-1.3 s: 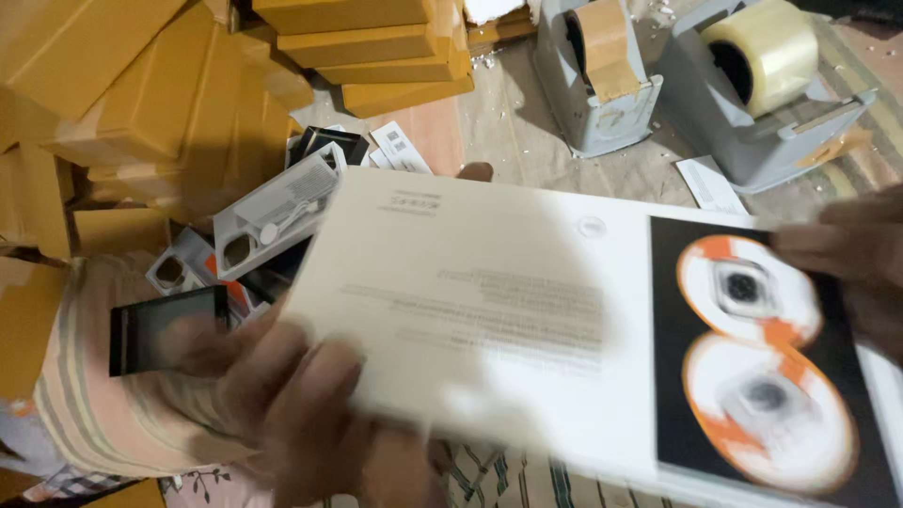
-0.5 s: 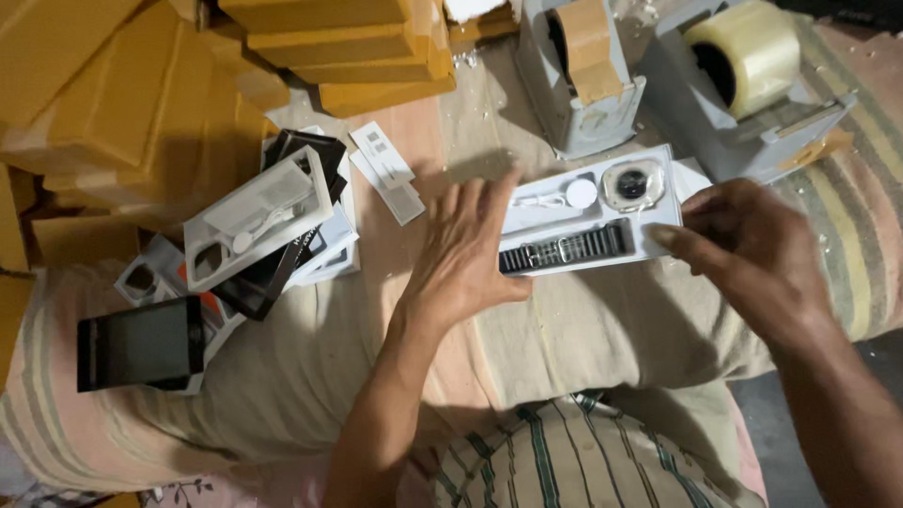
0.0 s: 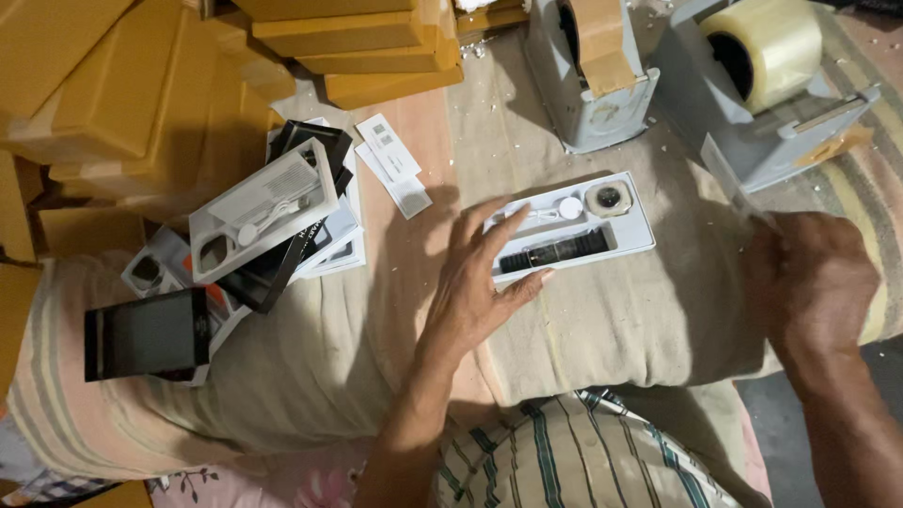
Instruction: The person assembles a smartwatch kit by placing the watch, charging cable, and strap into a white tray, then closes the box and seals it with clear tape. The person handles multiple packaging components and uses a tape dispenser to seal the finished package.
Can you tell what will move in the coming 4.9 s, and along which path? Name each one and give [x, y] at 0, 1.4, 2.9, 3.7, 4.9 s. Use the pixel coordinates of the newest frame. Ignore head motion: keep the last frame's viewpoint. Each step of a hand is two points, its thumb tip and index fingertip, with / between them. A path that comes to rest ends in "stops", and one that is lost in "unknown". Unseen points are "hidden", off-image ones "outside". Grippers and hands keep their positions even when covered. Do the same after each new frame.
white paper leaflet with QR codes: [734, 183] [546, 228] [544, 224] hidden hidden
black ULTRA smartwatch box lid: hidden hidden [813, 388] [536, 209] [560, 225]
left hand: [550, 282]/[523, 205] [504, 239]/[496, 217] [674, 445]/[629, 320] [549, 263]/[535, 153] [489, 223]/[463, 191]
right hand: [749, 233]/[767, 227] [593, 220]/[616, 205] [860, 306]/[845, 317] [656, 291]/[654, 252] [569, 242]/[575, 198]

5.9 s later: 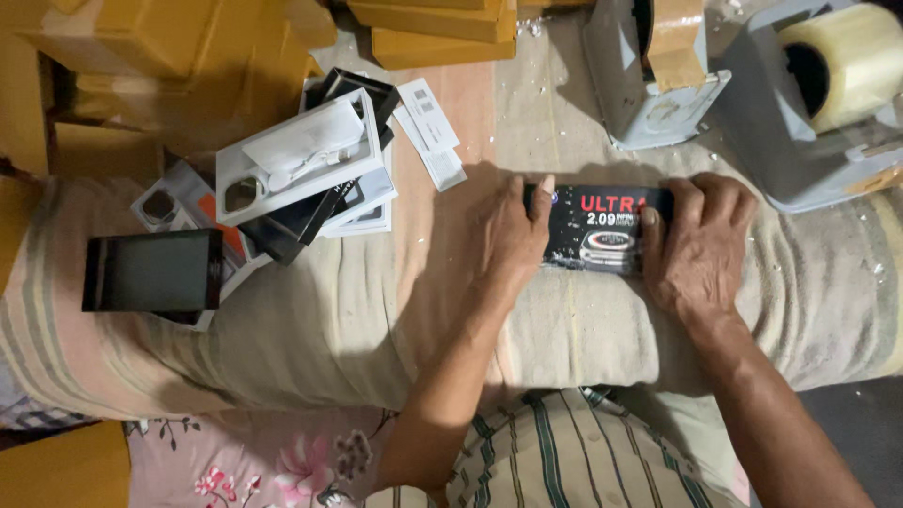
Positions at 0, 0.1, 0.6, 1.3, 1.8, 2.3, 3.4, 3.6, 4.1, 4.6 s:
black ULTRA smartwatch box lid: [614, 230] [617, 230] [641, 243] [607, 222] [610, 228] [595, 231] stops
strip of clear tape: hidden hidden hidden hidden hidden [857, 125] [862, 198] [865, 200] [874, 195] [789, 300]
left hand: [549, 176]/[527, 174] [552, 177]/[529, 185] [543, 202]/[534, 207] [559, 210]/[538, 172] [598, 207]/[578, 198] [849, 42]/[791, 107] [808, 177]/[802, 202] [846, 175]/[817, 210] [890, 175]/[846, 213] [800, 276]/[780, 278]
right hand: [647, 213]/[668, 185] [651, 213]/[672, 192] [577, 196]/[595, 206] [580, 275]/[602, 196] outside [891, 109]/[889, 120] outside outside [874, 212]/[891, 202] [779, 312]/[812, 293]

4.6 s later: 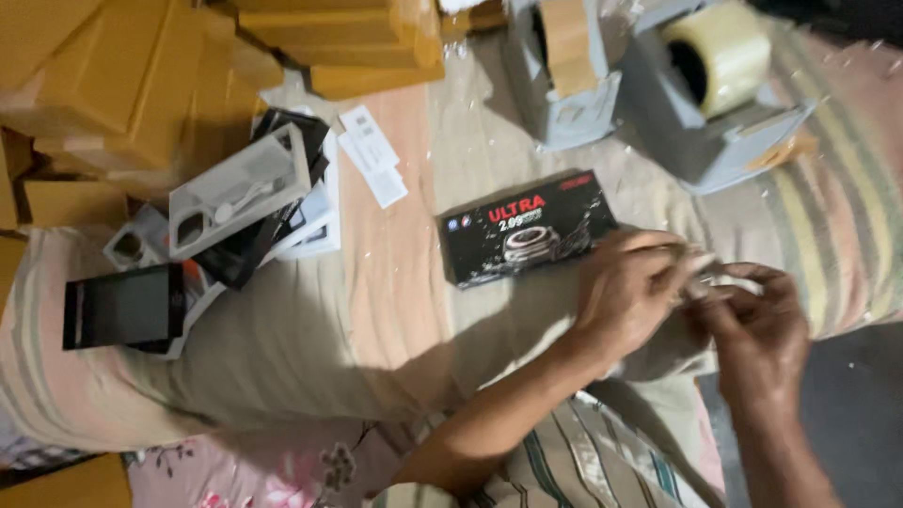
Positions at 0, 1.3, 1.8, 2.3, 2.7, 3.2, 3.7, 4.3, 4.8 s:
black ULTRA smartwatch box lid: [528, 229] [550, 227] [553, 226] [551, 227] [557, 227] [543, 192] [538, 187] stops
strip of clear tape: [700, 278] [547, 278] [549, 278] [545, 280] [543, 274] [526, 211] [527, 208] hidden hidden
left hand: [696, 255]/[687, 258] [542, 258]/[520, 210] [563, 253]/[505, 191] [565, 248]/[522, 186] [515, 287]/[528, 207] [491, 233]/[515, 188] [507, 244]/[504, 206] [518, 210]/[494, 203] [510, 209]/[491, 199]
right hand: [697, 290]/[727, 269] [554, 293]/[586, 292] [554, 293]/[586, 293] [556, 295]/[587, 294] [554, 285]/[590, 276] [532, 209]/[571, 197] [524, 212]/[571, 191] [546, 219]/[590, 195] [531, 196]/[542, 166]

